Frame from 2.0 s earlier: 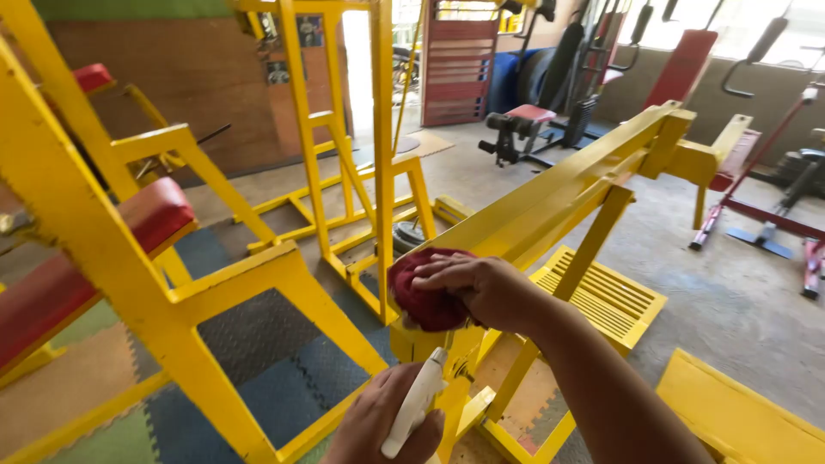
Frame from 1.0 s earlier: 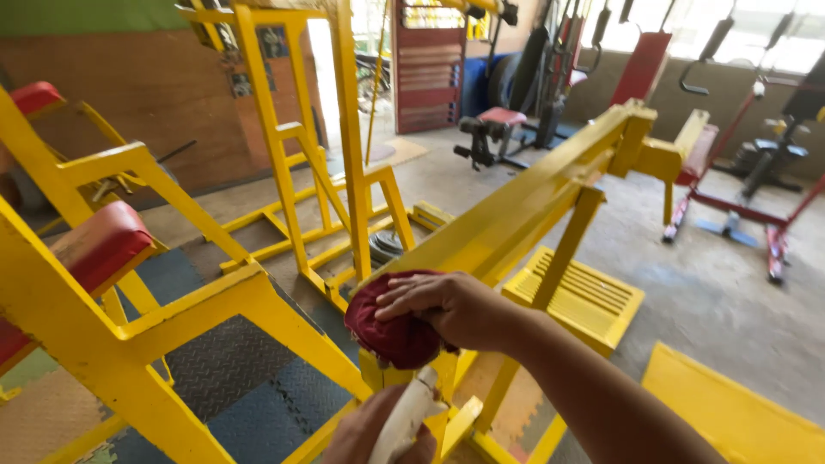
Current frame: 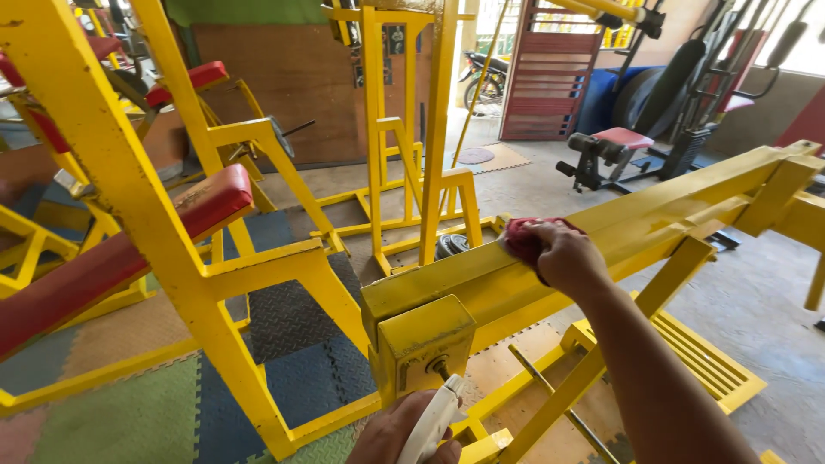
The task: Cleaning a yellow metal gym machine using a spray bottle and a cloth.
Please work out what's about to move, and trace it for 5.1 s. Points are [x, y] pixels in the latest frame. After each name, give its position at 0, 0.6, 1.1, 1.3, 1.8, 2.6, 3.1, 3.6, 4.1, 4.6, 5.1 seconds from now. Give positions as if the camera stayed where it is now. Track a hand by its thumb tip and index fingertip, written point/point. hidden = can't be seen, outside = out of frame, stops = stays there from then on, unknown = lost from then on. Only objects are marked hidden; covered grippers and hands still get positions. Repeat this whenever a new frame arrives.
dark red cleaning cloth: [535, 242] [516, 255] [477, 273] [493, 274] [526, 265] [420, 285] [398, 354] [417, 418] [409, 435] outside outside
white spray bottle: [432, 425] [451, 418] [488, 428] [495, 436] outside outside outside outside outside outside outside
left hand: [451, 442]/[445, 393] [475, 427]/[467, 385] [515, 433]/[490, 384] [526, 439]/[497, 396] outside/[482, 412] outside/[385, 459] outside/[325, 461] outside outside outside outside
right hand: [542, 247]/[530, 223] [517, 253]/[503, 239] [474, 295]/[455, 273] [489, 292]/[474, 265] [534, 274]/[510, 253] [413, 306]/[403, 282] [417, 369]/[379, 345] [438, 449]/[399, 437] [445, 458]/[401, 460] outside outside

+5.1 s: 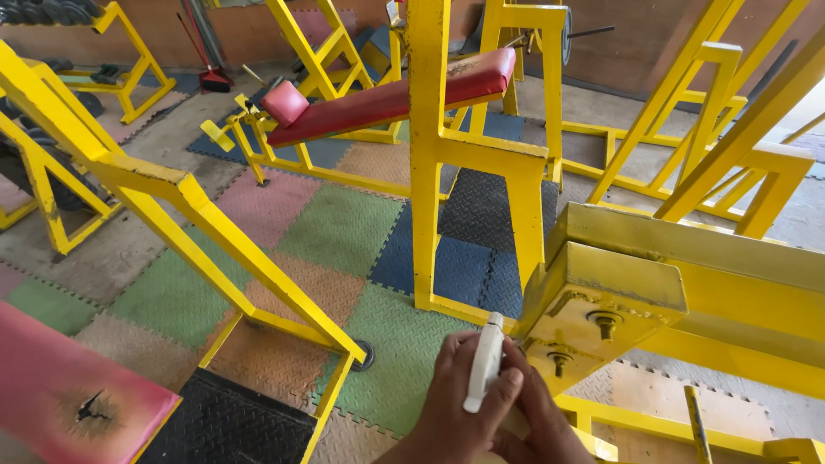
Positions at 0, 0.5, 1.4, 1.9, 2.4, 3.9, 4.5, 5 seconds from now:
dark red cleaning cloth: [496, 370] [467, 372] [544, 337] [551, 316] [566, 341] [621, 323] [596, 276] [785, 371]
white spray bottle: [490, 380] [560, 420] [682, 463] [680, 454] [678, 445] [730, 439] [720, 441] [713, 443]
left hand: [516, 384]/[499, 343] [455, 357]/[452, 311] [571, 345]/[542, 319] [590, 317]/[557, 299] [568, 334]/[524, 296] [649, 326]/[625, 310] [634, 316]/[604, 274] [742, 353]/[758, 311]
right hand: [479, 427]/[507, 345] [543, 446]/[556, 364] outside/[689, 414] unknown

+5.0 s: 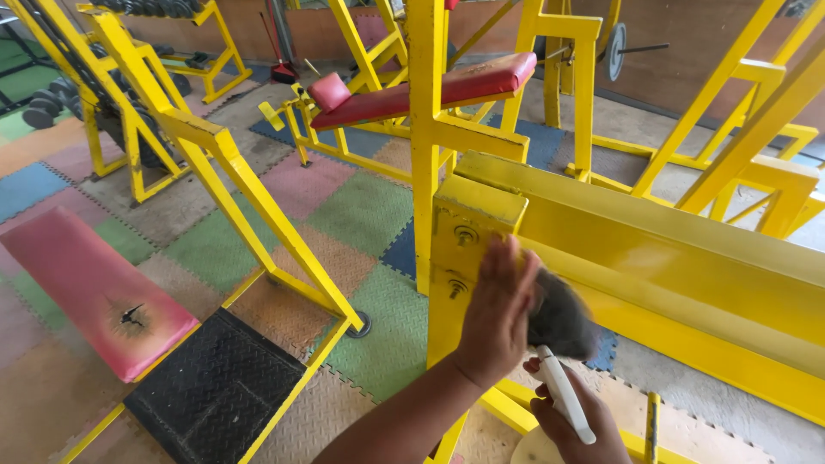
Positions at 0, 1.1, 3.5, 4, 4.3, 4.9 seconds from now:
dark red cleaning cloth: [557, 316] [513, 330] [427, 268] [415, 303] [358, 238] [448, 313]
white spray bottle: [557, 411] [555, 409] hidden [482, 398] [472, 396] [482, 417]
left hand: [532, 300]/[539, 260] [498, 301]/[498, 304] [446, 305]/[439, 269] [398, 318]/[408, 300] [353, 263]/[344, 245] [447, 317]/[453, 301]

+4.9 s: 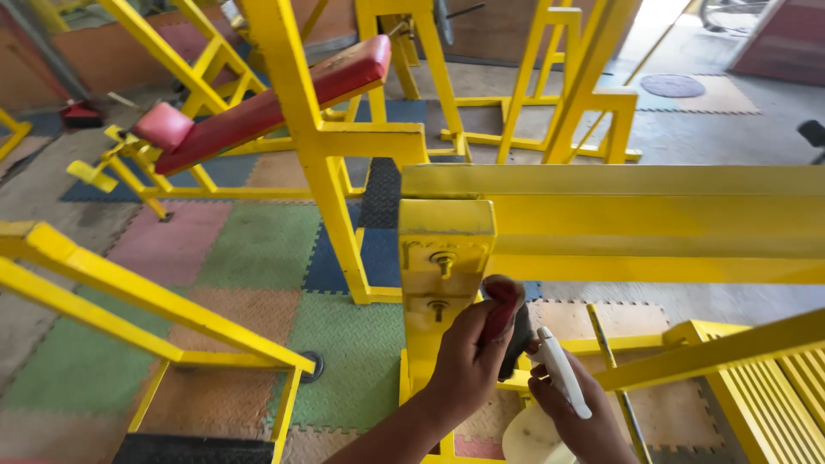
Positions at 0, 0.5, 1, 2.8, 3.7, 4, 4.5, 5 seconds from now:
dark red cleaning cloth: [507, 322] [491, 340] [504, 322] [548, 242] [631, 245] [605, 260] [565, 259] [506, 249]
white spray bottle: [550, 400] [558, 403] [562, 374] hidden hidden [645, 355] [512, 338] [512, 315]
left hand: [510, 327]/[504, 309] [489, 331]/[494, 319] [506, 322]/[507, 305] [608, 235]/[579, 217] [629, 273]/[616, 223] [668, 409]/[641, 310] [533, 362]/[498, 290] [533, 324]/[510, 272]
right hand: [535, 383]/[536, 347] [549, 387]/[562, 339] [550, 355]/[545, 318] unknown

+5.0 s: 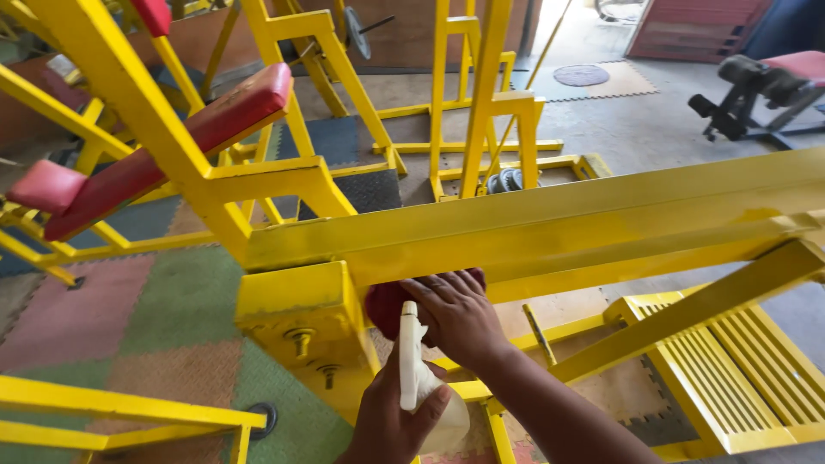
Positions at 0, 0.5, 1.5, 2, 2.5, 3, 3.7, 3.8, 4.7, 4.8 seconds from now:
dark red cleaning cloth: [415, 299] [666, 258] [709, 255] [745, 241] [604, 268] [447, 297] [504, 302] [463, 310] [661, 272] [661, 271]
white spray bottle: [423, 383] [485, 374] [571, 376] [590, 380] [533, 372] [461, 391] [440, 411] [442, 409] [528, 379] [537, 377]
left hand: [445, 390]/[417, 330] [501, 387]/[473, 311] [574, 388]/[581, 328] [599, 393]/[587, 333] [550, 374]/[523, 317] [479, 392]/[449, 340] [460, 411]/[422, 361] [463, 409]/[426, 360] [546, 382]/[519, 333] [555, 381]/[528, 331]
right hand: [423, 319]/[409, 278] [656, 248]/[654, 241] [709, 251]/[709, 235] [733, 226]/[741, 225] [600, 270]/[602, 255] [455, 322]/[429, 299] [510, 335]/[468, 327] [471, 338]/[428, 330] [661, 302]/[638, 284] [660, 299]/[644, 279]

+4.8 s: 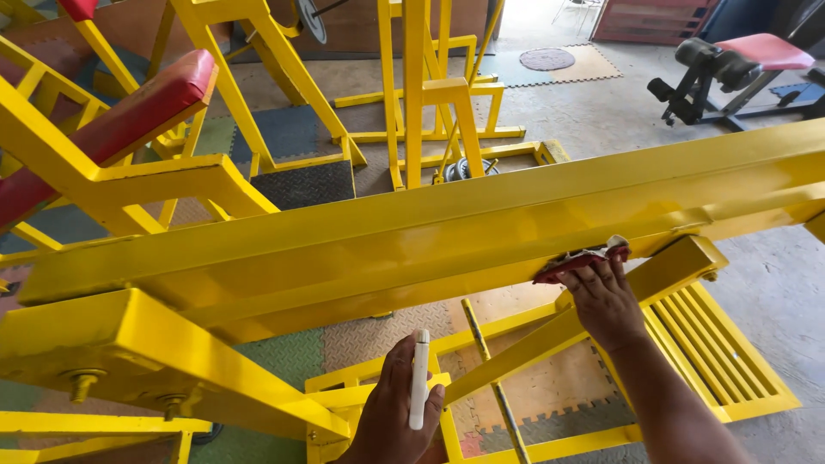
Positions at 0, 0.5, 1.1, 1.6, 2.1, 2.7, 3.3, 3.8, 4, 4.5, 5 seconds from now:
dark red cleaning cloth: [583, 262] [542, 265] [645, 253] [482, 260] [635, 221] [458, 252] [641, 211] [506, 257] [581, 213] [553, 181] [332, 199]
white spray bottle: [419, 385] [424, 372] [407, 364] [402, 355] [397, 356] [413, 352] [449, 351] [462, 350] [438, 341] [387, 364] [305, 400]
left hand: [439, 389]/[413, 336] [443, 379]/[420, 326] [425, 373]/[407, 317] [423, 365]/[405, 310] [418, 363]/[400, 309] [433, 359]/[412, 308] [468, 354]/[439, 304] [483, 346]/[448, 290] [464, 339]/[422, 282] [414, 352]/[354, 307] [338, 384]/[249, 349]
right hand: [578, 292]/[562, 271] [509, 276]/[557, 255] [656, 250]/[625, 246] [463, 277]/[495, 244] [636, 207]/[673, 201] [449, 264]/[449, 230] [617, 202]/[627, 197] [511, 274]/[494, 246] [596, 222]/[588, 193] [507, 191]/[517, 155] [288, 209]/[285, 174]

